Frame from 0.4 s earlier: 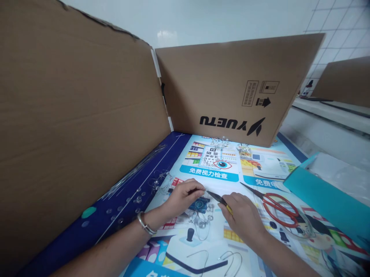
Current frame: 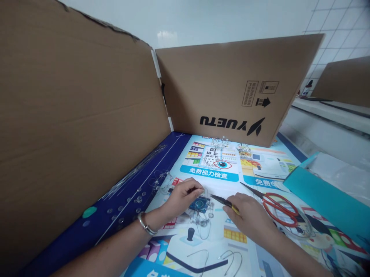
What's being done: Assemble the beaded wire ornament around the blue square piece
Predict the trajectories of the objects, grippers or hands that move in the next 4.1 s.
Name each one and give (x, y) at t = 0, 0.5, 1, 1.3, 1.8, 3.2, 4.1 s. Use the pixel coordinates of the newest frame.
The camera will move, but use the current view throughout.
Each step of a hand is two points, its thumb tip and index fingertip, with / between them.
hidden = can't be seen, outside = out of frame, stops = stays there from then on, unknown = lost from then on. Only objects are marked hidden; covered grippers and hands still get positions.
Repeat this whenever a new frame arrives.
right hand: (228, 207)/(231, 209) (228, 212)/(234, 214) (225, 210)/(230, 212) (225, 210)/(230, 212) (232, 204)/(237, 206) (227, 208)/(232, 210) (232, 210)/(238, 217)

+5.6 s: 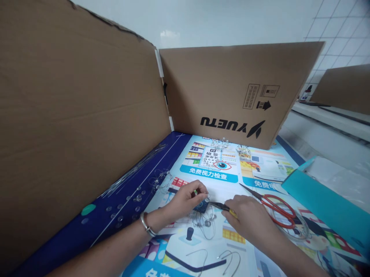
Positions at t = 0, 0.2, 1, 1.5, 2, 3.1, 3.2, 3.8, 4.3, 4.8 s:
yellow-handled needle-nose pliers: (224, 208) (224, 208) (224, 206) (225, 201) (225, 201) (224, 199) (224, 199) (223, 206) stops
right hand: (226, 211)/(231, 213) (226, 211)/(231, 214) (226, 208)/(229, 211) (229, 205)/(232, 205) (230, 204)/(234, 203) (227, 203)/(230, 202) (227, 204)/(229, 202) (224, 210)/(226, 211) stops

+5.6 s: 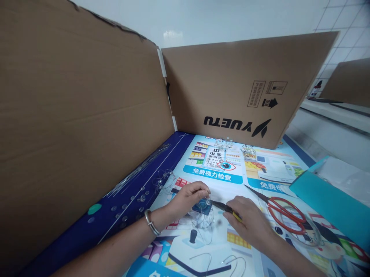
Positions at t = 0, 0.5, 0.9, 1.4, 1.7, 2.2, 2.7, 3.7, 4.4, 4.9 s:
yellow-handled needle-nose pliers: (227, 209) (224, 210) (224, 210) (230, 220) (224, 251) (224, 219) (223, 221) (254, 220) (255, 222) (249, 225)
clear beaded wire ornament: (204, 219) (199, 223) (196, 222) (201, 207) (201, 206) (200, 206) (199, 206) (203, 207) (204, 208) (201, 206)
left hand: (208, 192)/(210, 196) (208, 191)/(208, 195) (209, 190)/(207, 194) (201, 183)/(204, 187) (200, 182)/(203, 186) (202, 181)/(202, 186) (201, 185)/(204, 186) (200, 186)/(202, 189) (202, 186)/(203, 190) (192, 173)/(195, 173)
right hand: (228, 213)/(230, 215) (224, 215)/(229, 218) (223, 214)/(231, 221) (233, 229)/(235, 228) (236, 254)/(231, 253) (238, 223)/(233, 224) (238, 222)/(233, 223) (258, 223)/(263, 223) (262, 229)/(264, 227) (261, 232)/(259, 228)

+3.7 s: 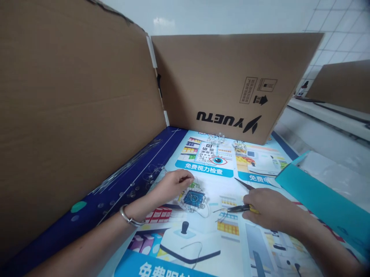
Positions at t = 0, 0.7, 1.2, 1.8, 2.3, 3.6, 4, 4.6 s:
yellow-handled needle-nose pliers: (242, 209) (243, 210) (237, 214) (238, 215) (240, 223) (226, 200) (225, 194) (218, 190)
left hand: (191, 180)/(194, 182) (194, 179)/(195, 183) (184, 166)/(187, 166) (214, 229)/(222, 221) (214, 235)/(218, 234) (209, 200)/(211, 212) (190, 176)/(193, 180) (191, 177)/(195, 175)
right hand: (246, 211)/(251, 212) (249, 217)/(251, 214) (248, 219)/(247, 215) (247, 216)/(249, 218) (248, 225)/(252, 224) (225, 205)/(230, 209) (223, 198)/(226, 200) (217, 192)/(219, 193)

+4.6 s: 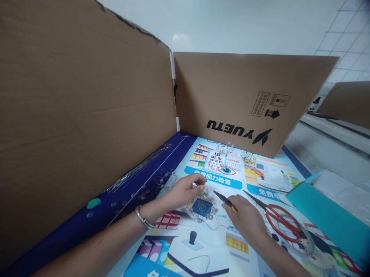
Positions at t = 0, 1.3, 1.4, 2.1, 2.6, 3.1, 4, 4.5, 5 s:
yellow-handled needle-nose pliers: (228, 202) (225, 202) (225, 202) (225, 200) (223, 199) (221, 199) (220, 200) (217, 203) (220, 201)
clear beaded wire ornament: (202, 208) (202, 208) (202, 209) (202, 209) (203, 210) (204, 213) (203, 215) stops
left hand: (203, 186)/(207, 184) (204, 186)/(207, 186) (204, 185)/(206, 186) (205, 187)/(205, 192) (207, 194)/(207, 193) (205, 198)/(206, 195) stops

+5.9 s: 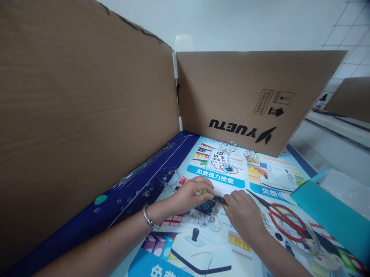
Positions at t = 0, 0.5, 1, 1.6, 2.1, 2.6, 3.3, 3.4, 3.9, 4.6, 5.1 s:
yellow-handled needle-nose pliers: (221, 201) (230, 201) (223, 204) (230, 199) (223, 204) (221, 204) stops
left hand: (213, 195)/(216, 197) (210, 193)/(211, 197) (211, 193)/(210, 196) (208, 190)/(208, 195) (209, 189)/(208, 195) (210, 193)/(209, 196) stops
right hand: (226, 203)/(226, 203) (233, 204)/(233, 203) (227, 207)/(227, 206) (232, 202)/(233, 201) (227, 207)/(228, 206) (225, 207)/(226, 207) (226, 207)/(227, 208) (225, 208)/(227, 207) stops

